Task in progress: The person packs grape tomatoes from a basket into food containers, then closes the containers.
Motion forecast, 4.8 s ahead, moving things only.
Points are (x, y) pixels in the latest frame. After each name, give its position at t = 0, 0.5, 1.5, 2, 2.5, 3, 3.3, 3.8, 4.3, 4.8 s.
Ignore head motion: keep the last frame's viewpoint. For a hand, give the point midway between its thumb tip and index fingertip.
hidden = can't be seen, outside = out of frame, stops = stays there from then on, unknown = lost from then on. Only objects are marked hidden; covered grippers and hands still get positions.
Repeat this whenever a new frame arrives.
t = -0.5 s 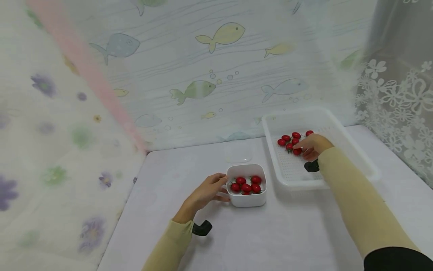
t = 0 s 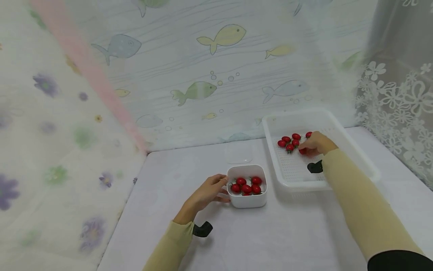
red grape tomato: (303, 151) (307, 145) (294, 148) (273, 157) (252, 172) (246, 181) stops
right hand: (299, 148) (301, 144) (291, 151) (270, 161) (249, 176) (242, 185) (239, 182) (247, 178) (256, 181) (275, 161)

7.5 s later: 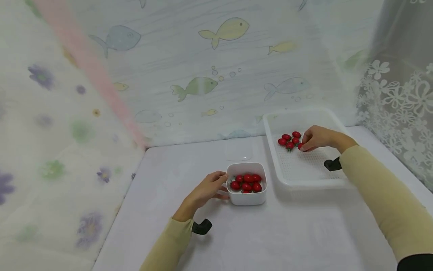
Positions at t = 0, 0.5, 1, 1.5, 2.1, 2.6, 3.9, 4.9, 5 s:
red grape tomato: (300, 146) (297, 149) (293, 151) (289, 152) (277, 160) (257, 172) (238, 179) stops
right hand: (299, 148) (295, 151) (291, 152) (286, 154) (274, 162) (254, 173) (235, 181) (279, 146) (283, 142)

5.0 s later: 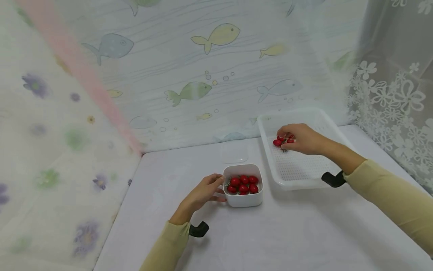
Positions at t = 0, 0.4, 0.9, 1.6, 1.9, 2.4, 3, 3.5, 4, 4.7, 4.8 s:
red grape tomato: (285, 146) (285, 146) (285, 146) (285, 146) (286, 150) (286, 156) (285, 150) (285, 149) (282, 152) (273, 162) (270, 164)
right hand: (277, 143) (284, 138) (288, 136) (286, 147) (284, 151) (285, 158) (284, 152) (283, 152) (280, 155) (272, 166) (268, 168)

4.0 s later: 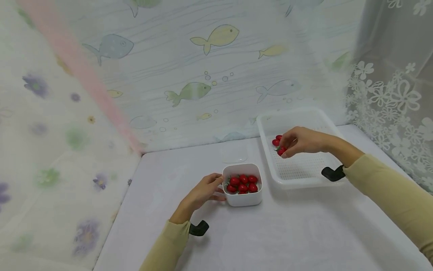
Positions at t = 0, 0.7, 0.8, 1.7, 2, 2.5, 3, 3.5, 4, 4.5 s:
red grape tomato: (281, 151) (272, 161) (269, 163) (248, 178) (241, 182) (235, 186) (234, 189) stops
right hand: (279, 154) (271, 165) (267, 167) (243, 182) (238, 184) (233, 189) (233, 189) (240, 185) (266, 156) (281, 140)

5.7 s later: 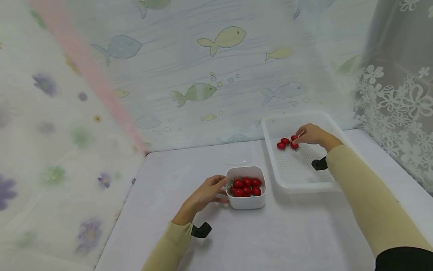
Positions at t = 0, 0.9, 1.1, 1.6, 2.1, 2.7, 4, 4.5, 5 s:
red grape tomato: (294, 145) (295, 146) (295, 146) (293, 149) (290, 149) (291, 148) (282, 155) (271, 164) (260, 170)
right hand: (293, 139) (294, 145) (293, 146) (291, 146) (286, 148) (288, 147) (281, 156) (270, 165) (259, 171)

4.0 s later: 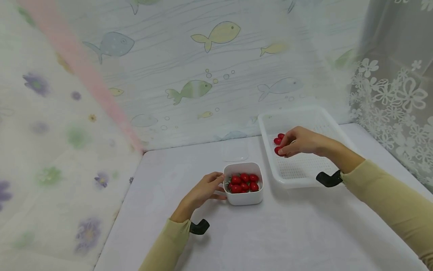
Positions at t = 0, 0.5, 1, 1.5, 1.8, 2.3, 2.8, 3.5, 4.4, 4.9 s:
red grape tomato: (278, 151) (267, 161) (256, 166) (248, 172) (245, 175) (241, 179) (241, 183) (242, 185) stops
right hand: (277, 152) (267, 162) (256, 168) (248, 172) (245, 175) (240, 180) (235, 182) (236, 185) stops

